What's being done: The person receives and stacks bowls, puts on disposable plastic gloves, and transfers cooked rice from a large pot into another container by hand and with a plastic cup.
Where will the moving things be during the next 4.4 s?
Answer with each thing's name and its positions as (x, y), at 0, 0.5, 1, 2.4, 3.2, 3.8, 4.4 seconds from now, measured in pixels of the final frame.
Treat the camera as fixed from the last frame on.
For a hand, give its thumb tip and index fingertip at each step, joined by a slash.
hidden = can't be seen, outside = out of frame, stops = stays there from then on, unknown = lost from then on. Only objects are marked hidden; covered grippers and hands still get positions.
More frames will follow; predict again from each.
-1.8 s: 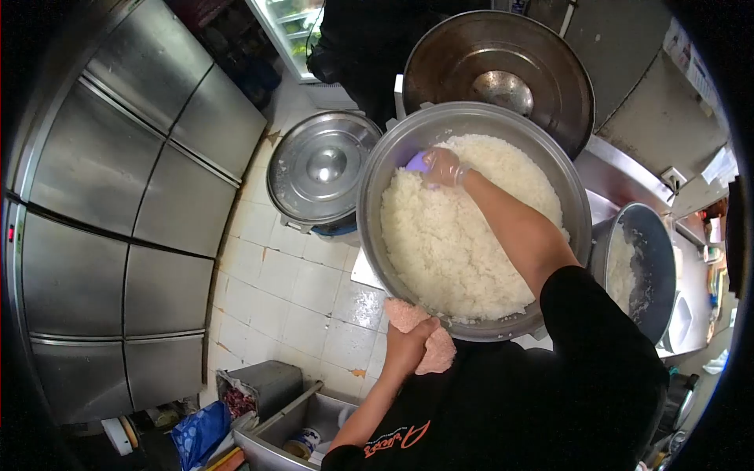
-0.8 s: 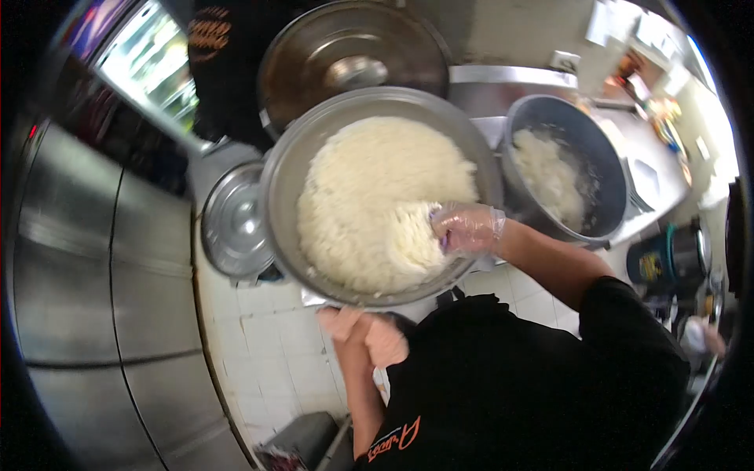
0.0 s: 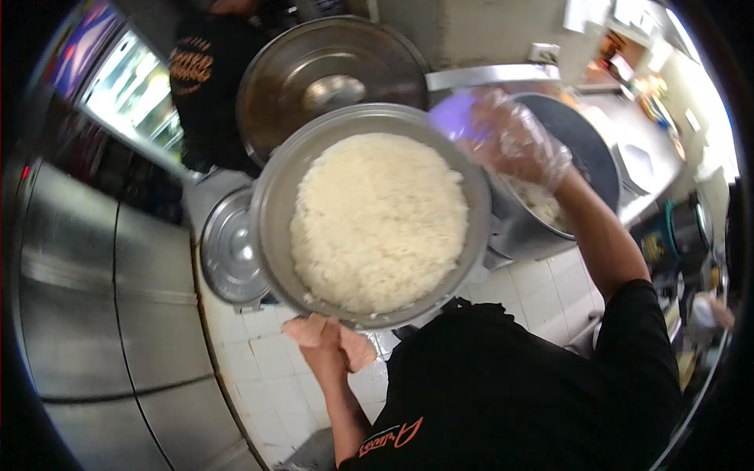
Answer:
purple plastic cup: (454, 117) (395, 248) stops
large metal rice pot: (370, 217) (345, 226) (341, 232) (353, 225) (377, 214) stops
left hand: (331, 321)/(326, 322) (332, 318)/(315, 313) (331, 319)/(310, 314) (331, 319)/(315, 314) stops
right hand: (474, 144)/(469, 124) (315, 201)/(310, 198) (291, 248)/(294, 240) (347, 210)/(334, 185) (453, 150)/(448, 115) (549, 145)/(551, 125) (545, 123)/(549, 119)

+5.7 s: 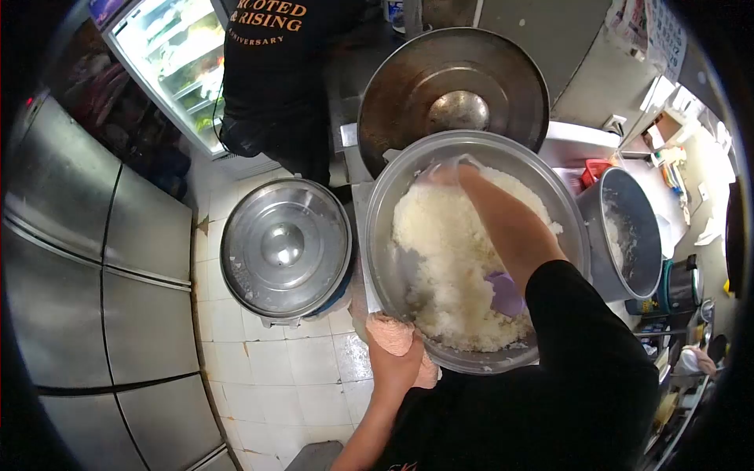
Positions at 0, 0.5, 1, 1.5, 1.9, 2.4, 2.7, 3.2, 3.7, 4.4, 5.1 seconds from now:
purple plastic cup: (507, 293) (507, 293) (507, 293) (507, 293) (507, 293) (507, 293) (507, 293) (507, 293) (507, 293) (503, 305) (507, 169)
pink cloth: (401, 347) (402, 348) (401, 349) (392, 345) (400, 351) (404, 352) (392, 349) (416, 354) (401, 347) (445, 386) (458, 388)
large metal rice pot: (476, 251) (489, 263) (491, 266) (492, 255) (497, 257) (499, 255) (489, 253) (506, 253) (492, 258) (487, 273) (489, 265)
left hand: (415, 333)/(387, 316) (415, 331)/(384, 315) (417, 329)/(388, 315) (404, 331)/(374, 313) (412, 334)/(383, 314) (418, 336)/(382, 313) (405, 335)/(375, 314) (431, 335)/(393, 312) (414, 333)/(381, 316) (456, 368)/(432, 357) (476, 373)/(463, 362)
right hand: (424, 174)/(425, 171) (466, 295)/(455, 266) (423, 290)/(399, 259) (548, 231)/(515, 206) (630, 228)/(627, 199) (599, 227)/(595, 213) (625, 219)/(634, 212) (647, 220)/(649, 219) (565, 235)/(558, 223) (504, 308)/(504, 287) (514, 193)/(517, 174)

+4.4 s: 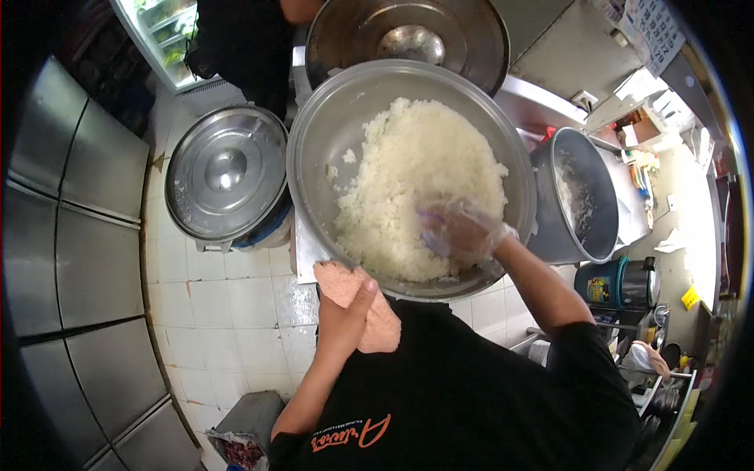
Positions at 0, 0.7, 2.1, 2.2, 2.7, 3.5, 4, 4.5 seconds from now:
purple plastic cup: (436, 235) (454, 103) (453, 194) (493, 175) (593, 191) (539, 170) (460, 100) (412, 136)
pink cloth: (358, 305) (374, 309) (333, 295) (341, 292) (329, 287) (335, 285) (348, 304) (368, 303)
large metal rice pot: (411, 180) (415, 176) (434, 181) (442, 180) (432, 180) (437, 178) (428, 176) (414, 172)
left hand: (370, 282)/(348, 271) (394, 292)/(382, 282) (341, 267)/(325, 261) (354, 263)/(329, 253) (346, 263)/(324, 248) (352, 263)/(328, 242) (362, 282)/(341, 271) (390, 283)/(363, 274)
right hand: (434, 233)/(436, 213) (457, 123)/(463, 106) (462, 232)/(456, 204) (502, 201)/(493, 174) (596, 204)/(601, 197) (553, 174)/(553, 172) (471, 117)/(474, 106) (429, 144)/(410, 137)

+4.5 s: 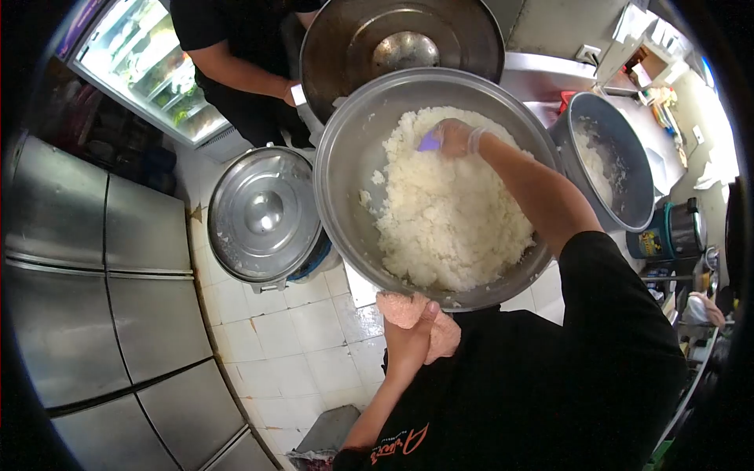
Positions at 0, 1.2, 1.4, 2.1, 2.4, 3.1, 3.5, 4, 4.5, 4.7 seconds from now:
purple plastic cup: (430, 144) (500, 203) (528, 172) (615, 96) (422, 109) (392, 230) (446, 249) (566, 191) (649, 142) (639, 145)
large metal rice pot: (437, 190) (459, 189) (461, 185) (461, 183) (443, 188) (434, 197) (443, 200) (462, 191) (457, 186) (466, 186)
left hand: (435, 302)/(411, 295) (432, 308)/(401, 296) (433, 310)/(409, 297) (433, 305)/(412, 296) (433, 304)/(406, 297) (433, 303)/(409, 294) (431, 303)/(406, 294) (431, 305)/(403, 294) (416, 310)/(390, 295) (432, 308)/(408, 294)
right hand: (448, 149)/(428, 146) (511, 203)/(498, 188) (544, 169)/(522, 142) (611, 124)/(615, 113) (433, 121)/(431, 113) (408, 236)/(393, 234) (460, 257)/(446, 253) (478, 224)/(475, 206) (639, 160)/(641, 149) (643, 164)/(647, 152)

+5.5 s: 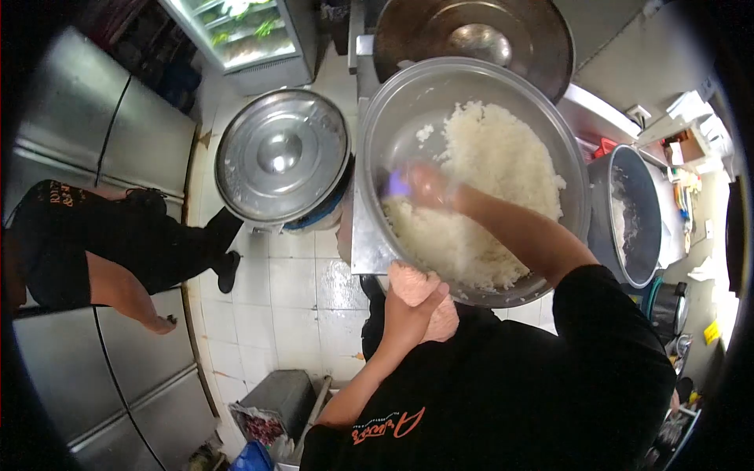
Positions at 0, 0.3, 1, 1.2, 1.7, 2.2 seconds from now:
purple plastic cup: (399, 184) (421, 219) (606, 226) (653, 230) (648, 222) (647, 204)
pink cloth: (423, 299) (424, 298) (420, 304) (421, 304) (420, 304) (407, 307)
large metal rice pot: (474, 183) (470, 188) (489, 187) (496, 185) (498, 184) (487, 184)
left hand: (444, 285)/(424, 272) (444, 286)/(423, 274) (434, 291)/(416, 279) (437, 288)/(412, 270) (436, 290)/(411, 266) (423, 293)/(397, 276)
right hand: (406, 191)/(397, 182) (431, 235)/(428, 226) (548, 245)/(535, 230) (670, 225)/(661, 203) (643, 234)/(644, 235) (643, 205)/(643, 210)

